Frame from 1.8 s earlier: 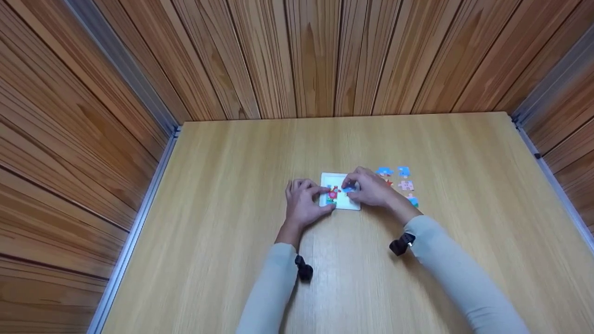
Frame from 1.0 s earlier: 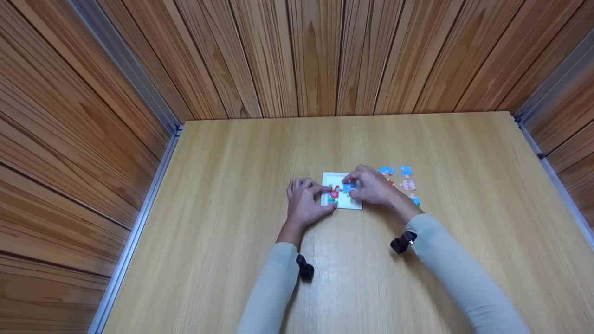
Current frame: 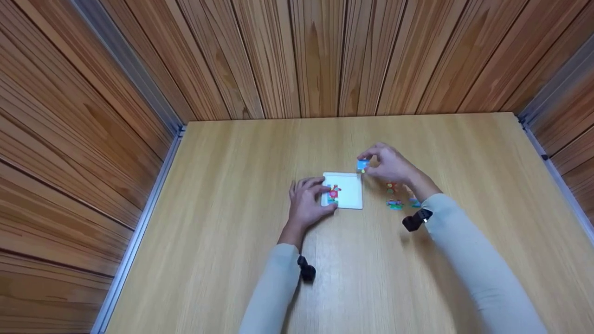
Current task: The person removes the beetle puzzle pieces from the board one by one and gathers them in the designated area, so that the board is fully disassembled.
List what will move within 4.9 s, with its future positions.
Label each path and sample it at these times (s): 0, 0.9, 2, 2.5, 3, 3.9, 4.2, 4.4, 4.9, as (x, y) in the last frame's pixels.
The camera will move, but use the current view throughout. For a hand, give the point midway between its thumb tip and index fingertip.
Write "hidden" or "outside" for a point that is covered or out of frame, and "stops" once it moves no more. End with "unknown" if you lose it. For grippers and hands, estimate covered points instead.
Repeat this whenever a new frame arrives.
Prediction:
right hand: (365, 166) (371, 173) (369, 174) (361, 177) (352, 181) (341, 187) stops

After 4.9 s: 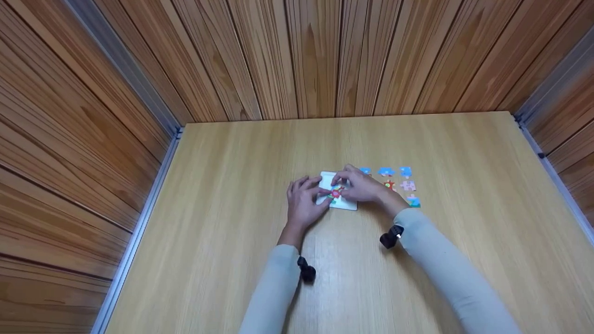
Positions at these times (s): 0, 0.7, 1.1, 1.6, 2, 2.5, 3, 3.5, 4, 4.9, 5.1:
red and blue edge puzzle piece: (338, 189) (338, 189) (339, 189) (340, 188) (344, 183) (352, 178) (364, 168) (369, 177) (366, 186) stops
right hand: (341, 191) (341, 191) (343, 192) (344, 190) (347, 185) (355, 180) (367, 171) (372, 181) (370, 189) stops

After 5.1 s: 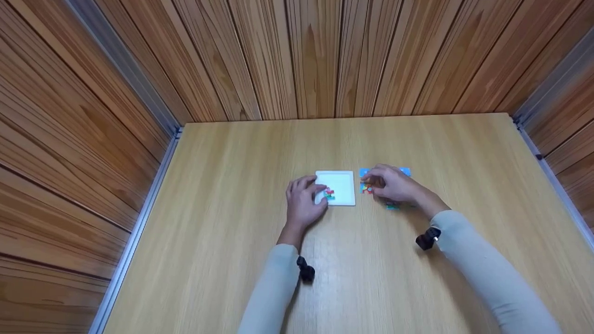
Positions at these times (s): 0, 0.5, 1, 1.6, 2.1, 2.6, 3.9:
right hand: (371, 187) (365, 185) (355, 186) (343, 190) (336, 194) (335, 195) (340, 200)

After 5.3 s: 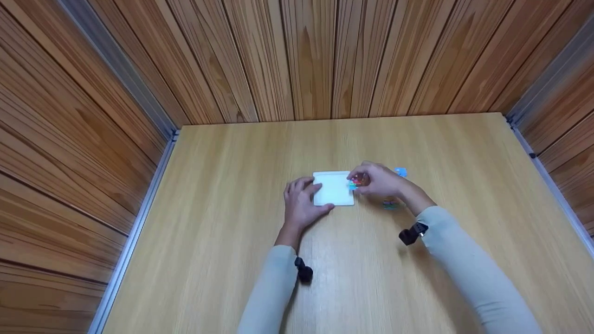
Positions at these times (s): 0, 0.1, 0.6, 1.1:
red and green corner puzzle piece: (355, 184) (355, 184) (364, 193) (366, 203)
right hand: (356, 186) (357, 186) (366, 195) (369, 205)

